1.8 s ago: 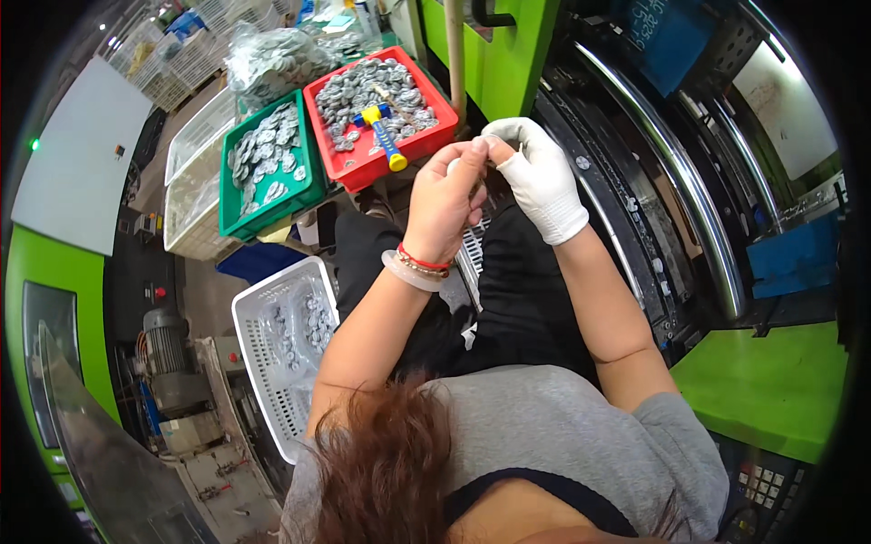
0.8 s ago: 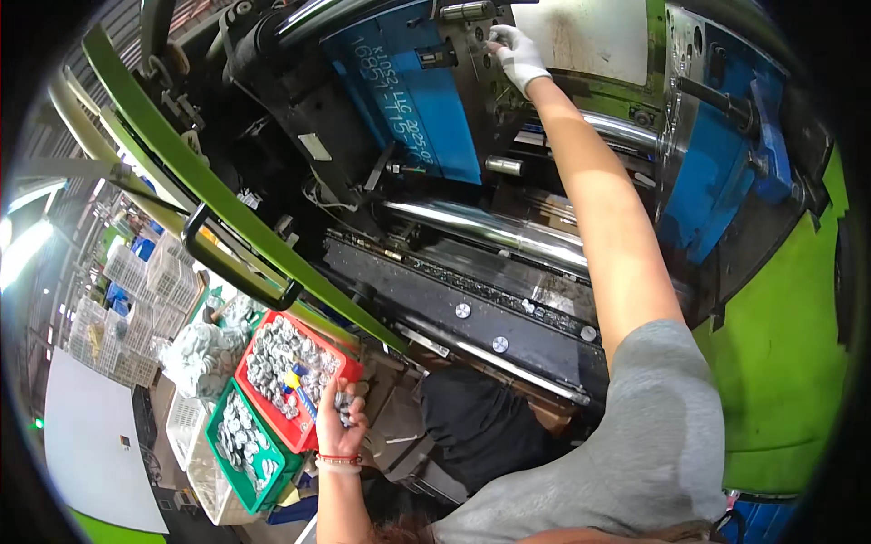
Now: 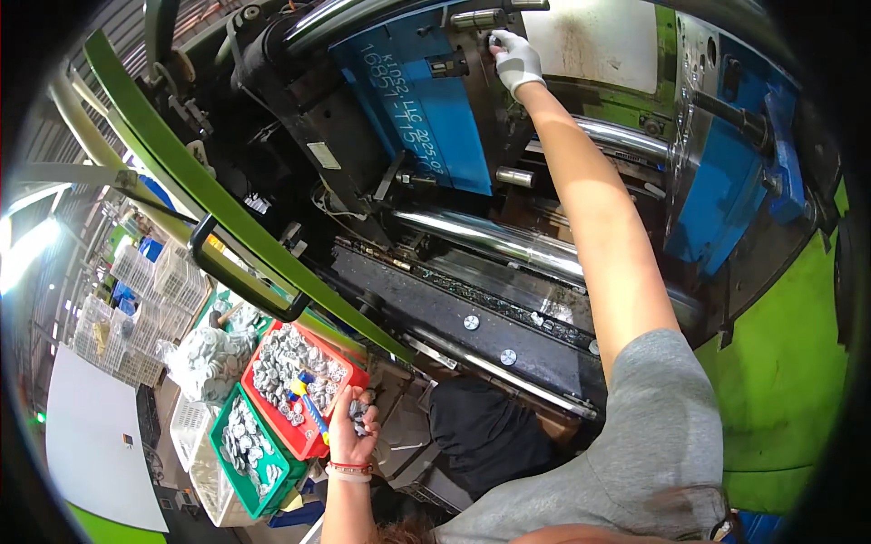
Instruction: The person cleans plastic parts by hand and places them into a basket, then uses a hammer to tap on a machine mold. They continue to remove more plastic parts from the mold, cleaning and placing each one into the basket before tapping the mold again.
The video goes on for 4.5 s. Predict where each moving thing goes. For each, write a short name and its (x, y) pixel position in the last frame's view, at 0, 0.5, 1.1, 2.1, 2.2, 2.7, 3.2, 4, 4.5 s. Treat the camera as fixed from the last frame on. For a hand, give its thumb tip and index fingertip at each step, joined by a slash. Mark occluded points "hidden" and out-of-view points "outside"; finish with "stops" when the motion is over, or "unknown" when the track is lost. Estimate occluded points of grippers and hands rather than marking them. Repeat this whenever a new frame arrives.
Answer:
handful of small gray plastic discs: (359, 416) (360, 420) (371, 408) (364, 413) (366, 412) (376, 407) (367, 418) (369, 412) (367, 429)
small gray plastic disc: hidden hidden hidden (352, 386) (361, 393) (374, 386) (511, 78) (499, 67) hidden
left hand: (344, 388)/(354, 392) (348, 391)/(359, 395) (336, 383)/(374, 387) (345, 387)/(366, 387) (348, 390)/(366, 394) (360, 387)/(378, 385) (361, 389)/(368, 389) (360, 386)/(369, 386) (355, 398)/(367, 401)
right hand: (498, 49)/(495, 33) (500, 47)/(496, 32) (424, 182)/(417, 169) (379, 383)/(349, 375) (366, 394)/(348, 375) (381, 397)/(362, 379) (509, 78)/(510, 70) (495, 72)/(501, 60) (499, 76)/(503, 65)

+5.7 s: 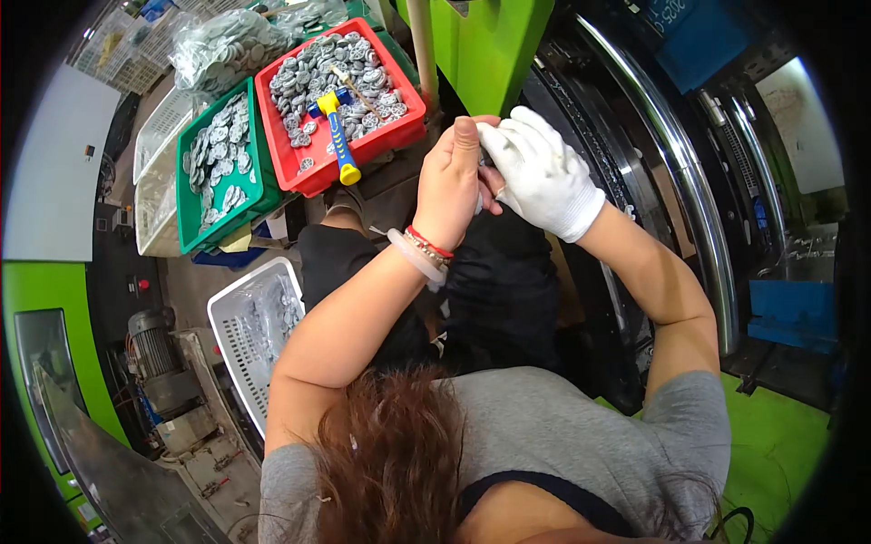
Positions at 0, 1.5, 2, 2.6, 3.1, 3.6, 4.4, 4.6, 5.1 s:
handful of small gray plastic discs: hidden (428, 202) (427, 190) (450, 191) hidden hidden (481, 141) (473, 169) (486, 166)
small gray plastic disc: (485, 147) (753, 72) (744, 71) (746, 67) (744, 62) hidden hidden hidden hidden
small gray plastic disc: hidden hidden hidden hidden hidden hidden hidden (472, 129) (510, 105)
left hand: (463, 118)/(500, 135) (438, 162)/(443, 177) (438, 152)/(444, 164) (454, 146)/(459, 162) (466, 181)/(466, 190) (524, 170)/(532, 162) (455, 81)/(480, 57) (438, 100)/(482, 86) (492, 106)/(521, 122)
right hand: (497, 166)/(480, 126) (747, 70)/(756, 68) (738, 69)/(749, 68) (743, 68)/(751, 66) (743, 62)/(751, 62) (744, 67)/(747, 65) (543, 136)/(536, 102) (497, 130)/(501, 115) (527, 118)/(518, 76)

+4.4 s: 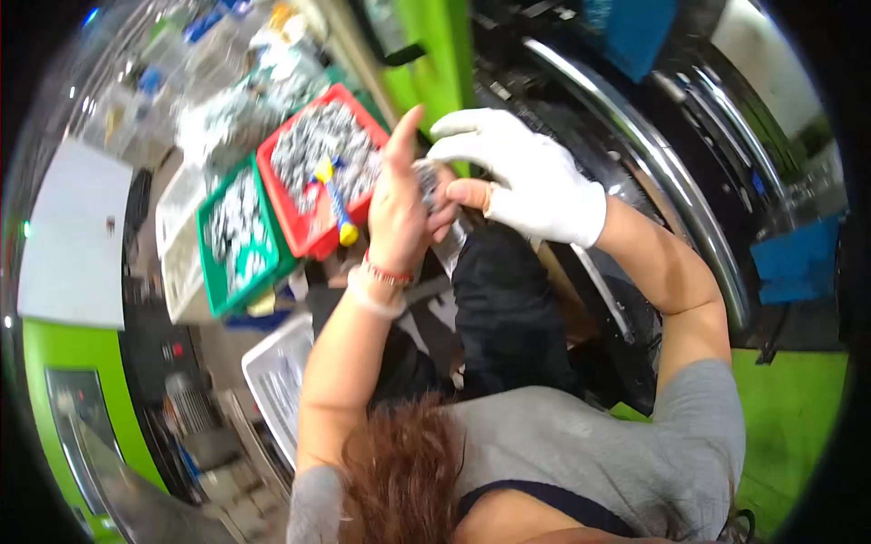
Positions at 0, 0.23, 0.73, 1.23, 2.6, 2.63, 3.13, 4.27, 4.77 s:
handful of small gray plastic discs: (427, 188) (429, 212) (440, 207) (394, 235) (411, 231) (412, 232) hidden hidden hidden
small gray plastic disc: hidden (420, 179) (447, 150) (716, 5) outside outside hidden hidden hidden
small gray plastic disc: hidden hidden hidden hidden hidden hidden (441, 215) (452, 203) (717, 34)
left hand: (389, 147)/(415, 116) (383, 164)/(427, 139) (433, 155)/(461, 162) (402, 203)/(408, 204) (417, 201)/(424, 205) (418, 201)/(425, 205) (419, 172)/(452, 171) (428, 180)/(474, 174) (301, 194)/(301, 190)
right hand: (467, 171)/(454, 145) (439, 175)/(442, 161) (460, 158)/(448, 124) (712, 4)/(719, 3) outside outside (658, 17)/(664, 7) (469, 219)/(458, 186) (710, 32)/(713, 32)

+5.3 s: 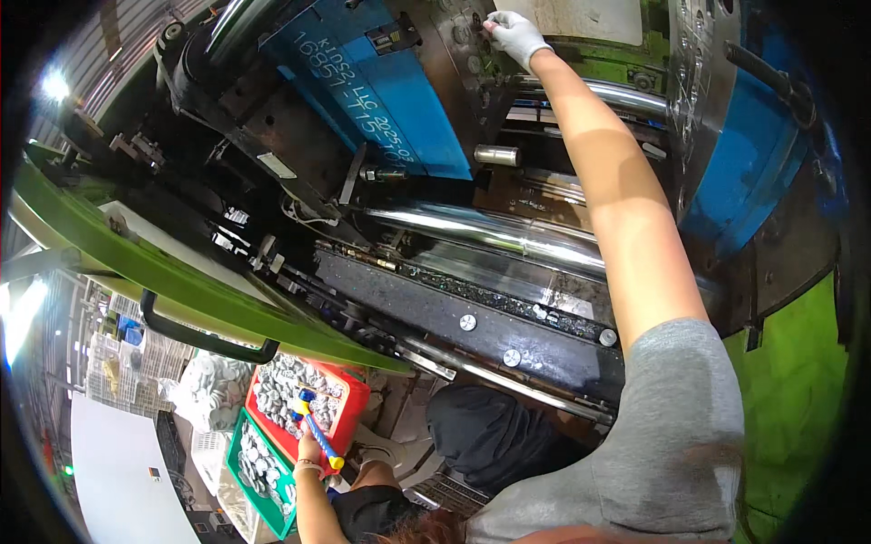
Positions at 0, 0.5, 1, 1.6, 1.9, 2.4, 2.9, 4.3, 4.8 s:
small gray plastic disc: hidden hidden (380, 404) (375, 393) (378, 393) (366, 409) (372, 406) (355, 454) (322, 500)
left hand: (317, 432)/(318, 428) (294, 438)/(292, 436) (376, 410)/(370, 385) (369, 401)/(370, 377) (368, 403)/(382, 389) (270, 315)/(267, 313) (287, 312)/(288, 313) (366, 478)/(383, 454) outside
right hand: (483, 24)/(483, 23) (473, 18)/(480, 10) (480, 43)/(483, 26) (388, 400)/(357, 384) (394, 394)/(363, 384) (378, 418)/(351, 392) (394, 410)/(358, 400) (369, 458)/(340, 433) (342, 515)/(309, 484)

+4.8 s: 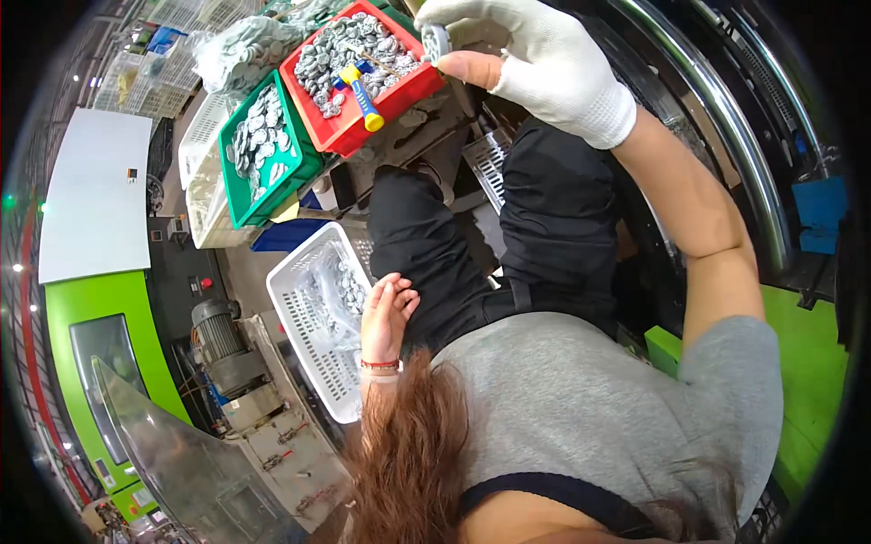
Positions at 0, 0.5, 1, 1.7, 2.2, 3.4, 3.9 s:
small gray plastic disc: (434, 44) (422, 45) (390, 152) hidden hidden hidden hidden
left hand: (386, 287)/(396, 276) (393, 281)/(402, 269) (369, 162)/(415, 146) (363, 201)/(351, 199) (356, 223)/(345, 214) (365, 202)/(354, 201) (303, 163)/(296, 158)
right hand: (451, 71)/(427, 23) (435, 59)/(414, 7) (411, 185)/(381, 120) unknown

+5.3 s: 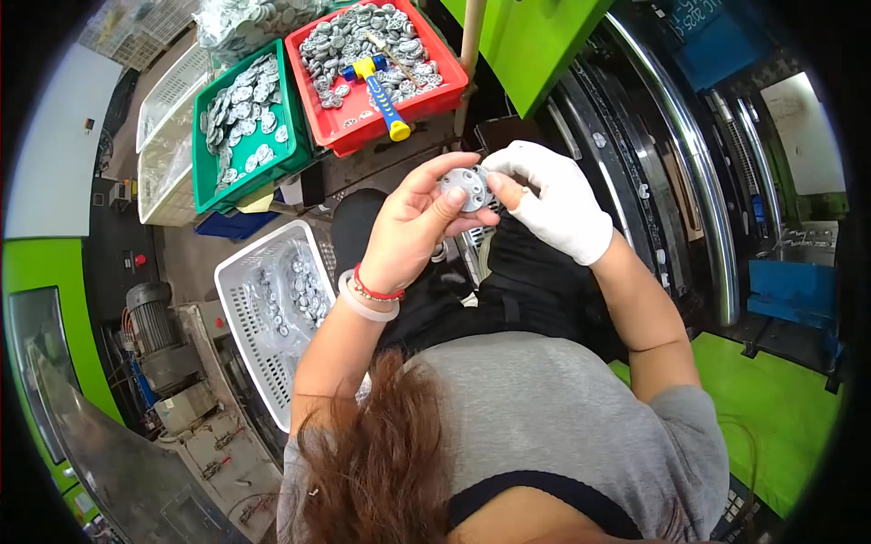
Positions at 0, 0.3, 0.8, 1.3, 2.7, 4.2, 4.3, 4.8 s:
large gray disc with holes: (464, 189) (509, 167) (524, 165) (767, 103) (734, 83) hidden hidden hidden
large gray disc with holes: hidden (480, 196) (498, 204) (451, 219) (442, 224) (538, 120) (572, 115) (569, 118)
left hand: (461, 192)/(471, 159) (452, 158)/(487, 175) (509, 166)/(519, 180) (447, 204)/(455, 195) (443, 210)/(446, 198) (542, 129)/(536, 112) (572, 125)/(560, 96) (548, 101)/(558, 104)
right hand: (495, 180)/(492, 175) (527, 163)/(524, 161) (539, 191)/(526, 132) (767, 99)/(768, 97) (731, 84)/(734, 80) (623, 110)/(610, 90) (603, 127)/(591, 113) (599, 163)/(592, 97)

